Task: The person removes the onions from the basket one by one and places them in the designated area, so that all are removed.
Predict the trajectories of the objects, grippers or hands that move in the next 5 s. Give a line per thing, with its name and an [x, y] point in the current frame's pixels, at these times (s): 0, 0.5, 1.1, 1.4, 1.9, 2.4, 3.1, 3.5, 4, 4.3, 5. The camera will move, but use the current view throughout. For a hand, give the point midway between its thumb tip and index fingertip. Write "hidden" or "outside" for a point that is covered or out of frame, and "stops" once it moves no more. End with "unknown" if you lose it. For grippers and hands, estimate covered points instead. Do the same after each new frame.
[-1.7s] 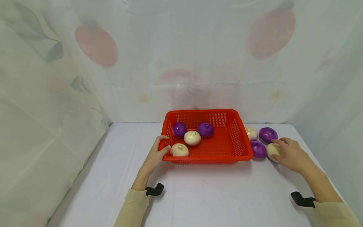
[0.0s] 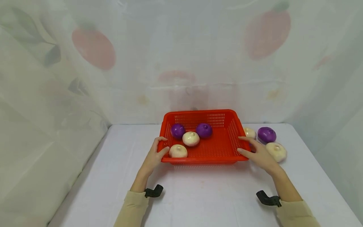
white onion: [178, 153] [178, 153] [178, 153] [178, 153] [178, 153] [178, 153] [180, 150] [180, 148] [180, 142] [175, 137] [160, 126]
left hand: [163, 144] [164, 144] [162, 143] [163, 141] [171, 144] [178, 147] [183, 148] [183, 147] [180, 145] [176, 139] [159, 127]

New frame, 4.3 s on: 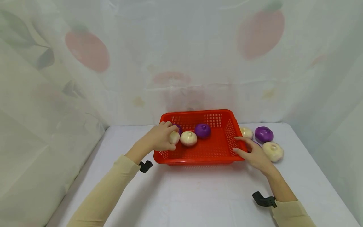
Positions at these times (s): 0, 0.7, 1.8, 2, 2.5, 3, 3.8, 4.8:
white onion: [172, 137] [157, 127] [150, 134] [151, 135] stops
left hand: [172, 140] [156, 128] [151, 131] [152, 133] [152, 134] [145, 129] [158, 119] [184, 124]

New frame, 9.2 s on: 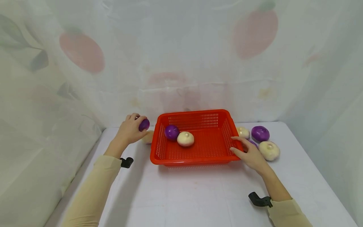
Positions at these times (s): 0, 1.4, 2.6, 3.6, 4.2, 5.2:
purple onion: [142, 124] [134, 138] stops
left hand: [142, 125] [133, 137] [145, 122] [176, 133] [182, 138] [189, 139]

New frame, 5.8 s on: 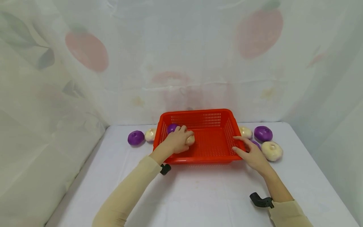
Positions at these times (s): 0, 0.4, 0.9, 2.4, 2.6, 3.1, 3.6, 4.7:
white onion: [187, 138] [185, 138] [177, 133] [139, 142] [138, 145] [133, 148] stops
left hand: [187, 141] [185, 141] [175, 136] [138, 143] [136, 145] [133, 148] [131, 148] [143, 128]

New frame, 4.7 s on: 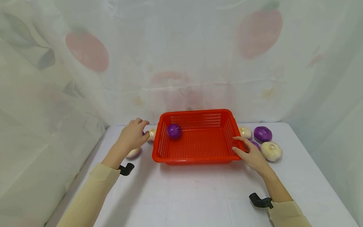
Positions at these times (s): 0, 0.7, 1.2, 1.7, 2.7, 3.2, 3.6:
left hand: [143, 128] [163, 121] [170, 118] [174, 121] [179, 132] [178, 128] [174, 125]

